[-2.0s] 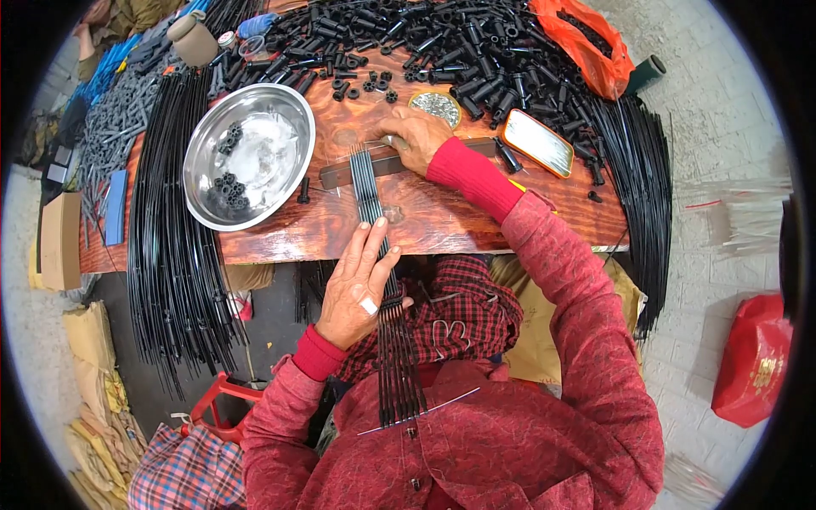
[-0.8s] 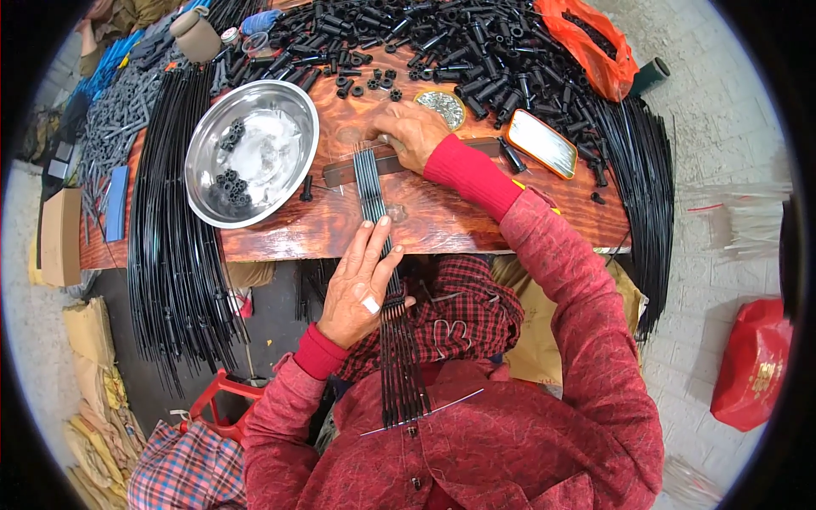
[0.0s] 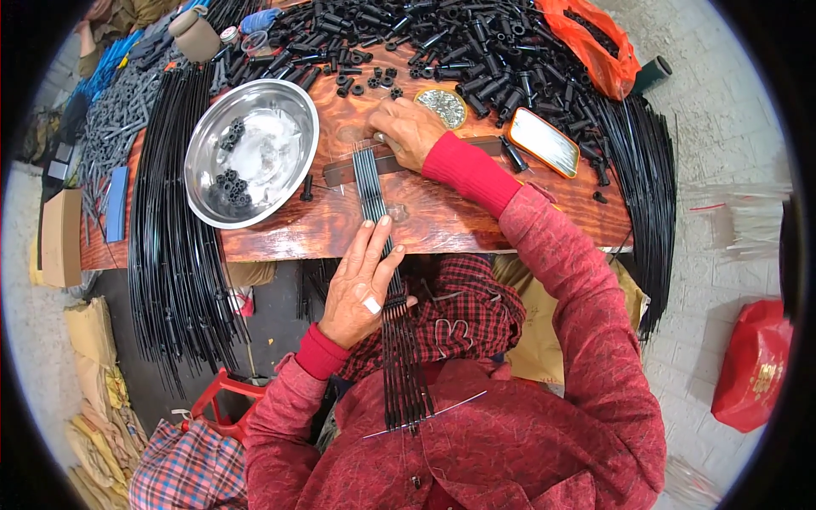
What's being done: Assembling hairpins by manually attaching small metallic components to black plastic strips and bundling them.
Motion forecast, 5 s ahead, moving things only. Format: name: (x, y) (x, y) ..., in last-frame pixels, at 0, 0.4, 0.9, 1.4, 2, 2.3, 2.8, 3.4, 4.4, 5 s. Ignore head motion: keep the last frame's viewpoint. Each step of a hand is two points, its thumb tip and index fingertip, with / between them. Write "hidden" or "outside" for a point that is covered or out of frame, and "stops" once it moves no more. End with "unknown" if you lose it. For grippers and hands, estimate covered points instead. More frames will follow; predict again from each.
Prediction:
bundle of thin black ribs threaded with wires: hidden (393, 289) (393, 289) (388, 281) (383, 271) (384, 254) (387, 247) (394, 240) (516, 303) (512, 288)
right hand: (383, 135)/(374, 133) (380, 137)/(372, 133) (377, 138)/(369, 129) (391, 135)/(384, 125) (422, 322)/(382, 287) (408, 333)/(383, 326) (415, 322)/(396, 319) (430, 321)/(405, 318) (560, 320)/(551, 301) (536, 287)/(522, 271)

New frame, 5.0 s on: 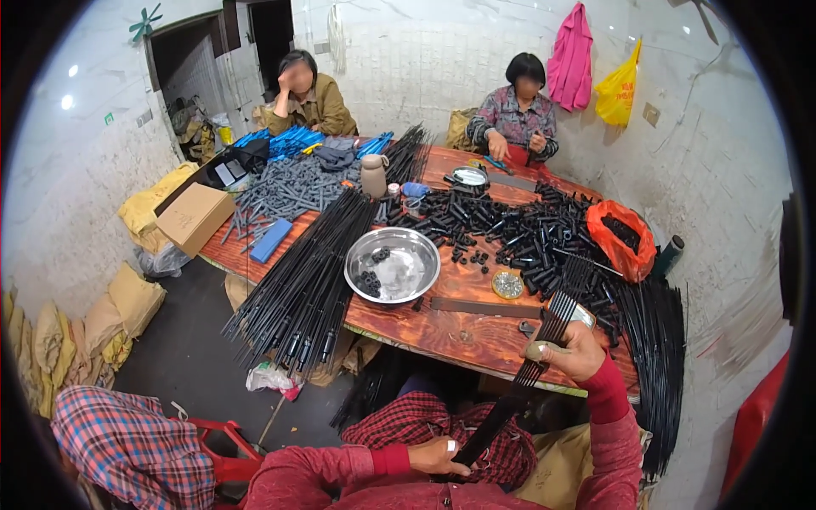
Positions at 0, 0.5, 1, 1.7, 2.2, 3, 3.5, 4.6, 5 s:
bundle of thin black ribs threaded with wires: (525, 380) (532, 363) (505, 398) (464, 467) (470, 464) (471, 403) (466, 410) (446, 362) (460, 374)
left hand: (469, 473)/(470, 466) (467, 460)/(464, 455) (433, 456)/(432, 450) (406, 481)/(412, 480) (411, 474)/(420, 466) (448, 443)/(454, 432) (421, 394)/(434, 374) (450, 337)/(452, 328) (469, 343)/(475, 335)
right hand: (534, 350)/(529, 349) (546, 330)/(537, 333) (486, 433)/(484, 400) (456, 472)/(463, 479) (457, 467)/(463, 476) (483, 418)/(484, 429) (474, 424)/(475, 435) (443, 384)/(435, 385) (450, 386)/(440, 390)

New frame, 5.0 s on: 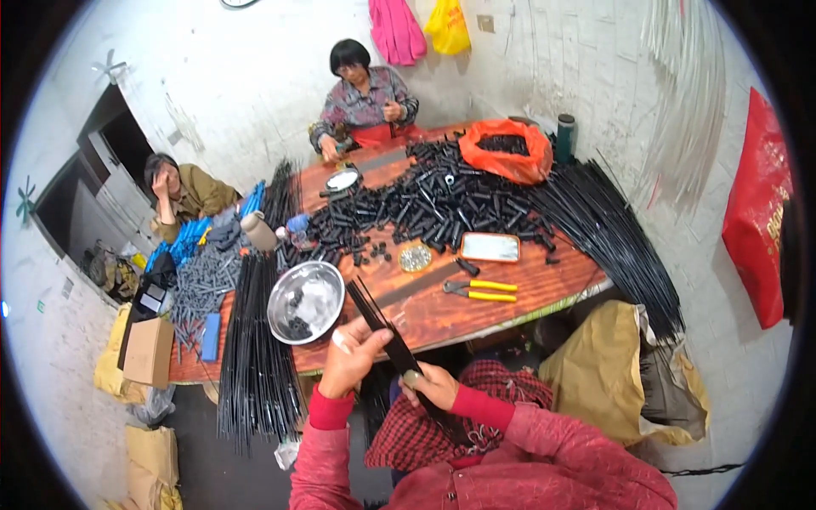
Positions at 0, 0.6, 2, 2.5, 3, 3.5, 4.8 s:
bundle of thin black ribs threaded with wires: (404, 362) (399, 343) (402, 343) (401, 342) (429, 374) (454, 455) (471, 469)
left hand: (388, 333)/(391, 323) (385, 327)/(393, 313) (381, 310)/(391, 295) (383, 307)/(388, 297) (431, 380)/(439, 365) outside (406, 367)/(418, 357)
right hand: (406, 375)/(401, 383) (408, 349)/(394, 358) (398, 343)/(389, 354) (400, 340)/(389, 352) (413, 347)/(399, 342) (435, 378)/(429, 388) (425, 400)/(421, 405)

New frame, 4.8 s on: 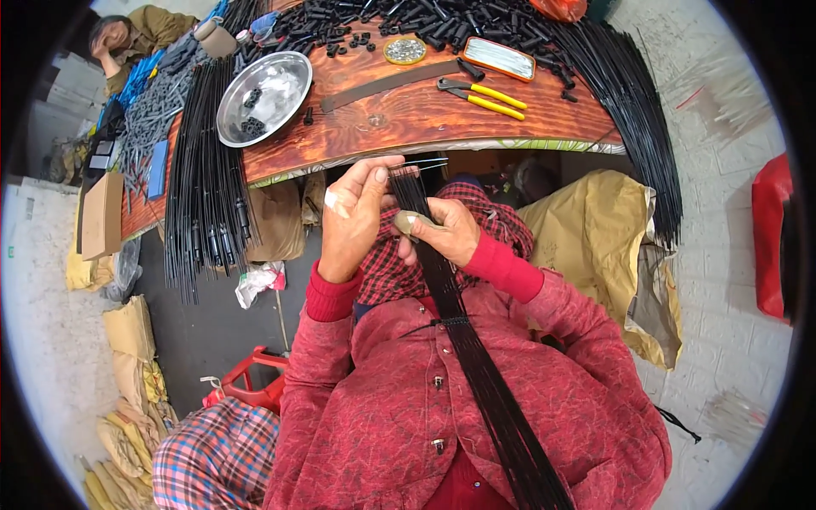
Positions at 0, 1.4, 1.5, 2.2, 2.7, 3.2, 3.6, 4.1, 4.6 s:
bundle of thin black ribs threaded with wires: (455, 321) (457, 314) (457, 315) (458, 312) (437, 311) (451, 309) (459, 298) (463, 254) (470, 241)
left hand: (386, 168)/(401, 158) (391, 178)/(387, 154) (391, 179)/(387, 156) (388, 179)/(391, 157) (382, 174)/(384, 156) (396, 172)/(398, 156) (389, 103)/(392, 99) (426, 38)/(419, 30) (377, 30)/(364, 26)
right hand: (405, 218)/(398, 225) (408, 207)/(401, 217) (409, 208)/(401, 213) (410, 203)/(403, 203) (392, 195)/(391, 204) (408, 193)/(401, 206) (419, 183)/(412, 200) (440, 170)/(433, 186) (447, 161)/(439, 180)

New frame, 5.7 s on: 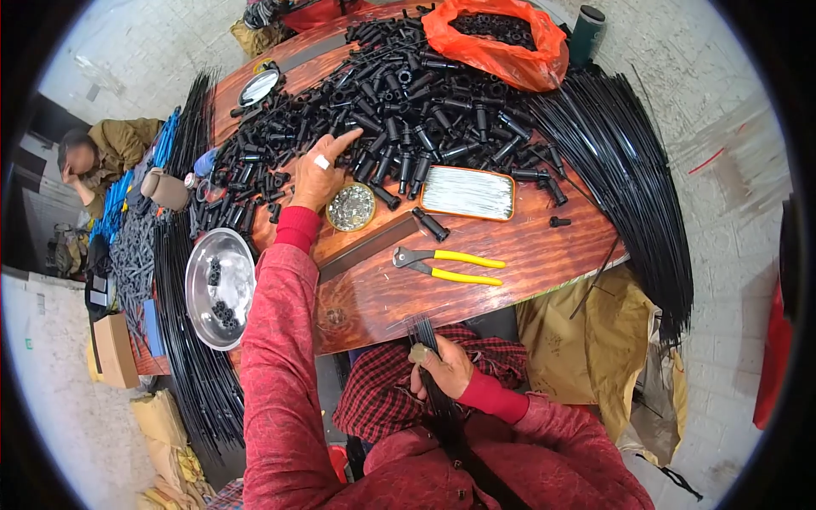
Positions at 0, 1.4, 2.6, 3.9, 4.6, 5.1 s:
bundle of thin black ribs threaded with wires: (446, 423) (451, 447) (427, 497) stops
long black plastic flanged sleeve: hidden (296, 170) (309, 401) (310, 392) stops
left hand: (338, 165)/(356, 130) (316, 170)/(315, 169) (338, 406)/(349, 382) (334, 390)/(346, 365) (332, 396)/(341, 374) (331, 392)/(347, 369)
right hand: (418, 348)/(417, 358) (418, 365)/(412, 373) (381, 428)/(377, 425) (383, 422)/(378, 419) unknown

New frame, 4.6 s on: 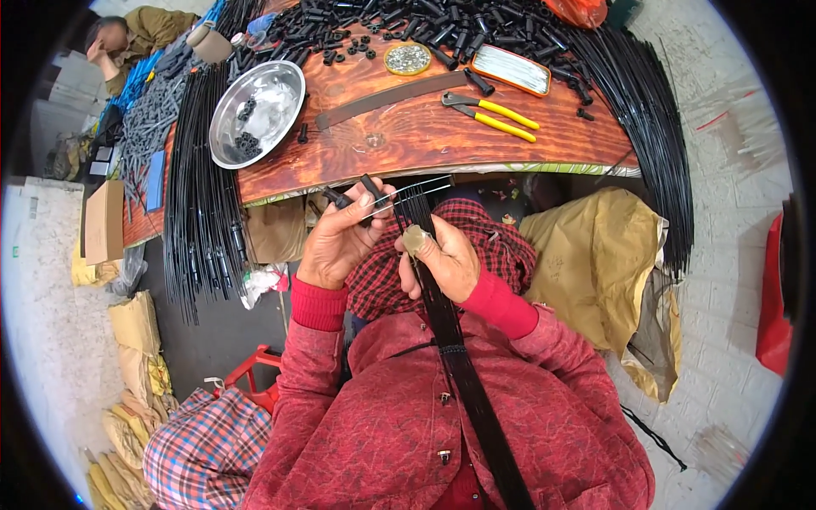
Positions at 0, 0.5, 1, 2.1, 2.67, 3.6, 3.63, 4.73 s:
long black plastic flanged sleeve: (340, 200) (337, 199) (339, 206) (330, 224) (333, 221) (331, 218) (331, 218) (320, 234)
left hand: (363, 198)/(377, 181) (362, 197)/(381, 182) (364, 201)/(380, 186) (360, 218)/(378, 189) (372, 216)/(381, 187) (374, 211)/(371, 186) (373, 211)/(370, 186) (363, 219)/(364, 187)

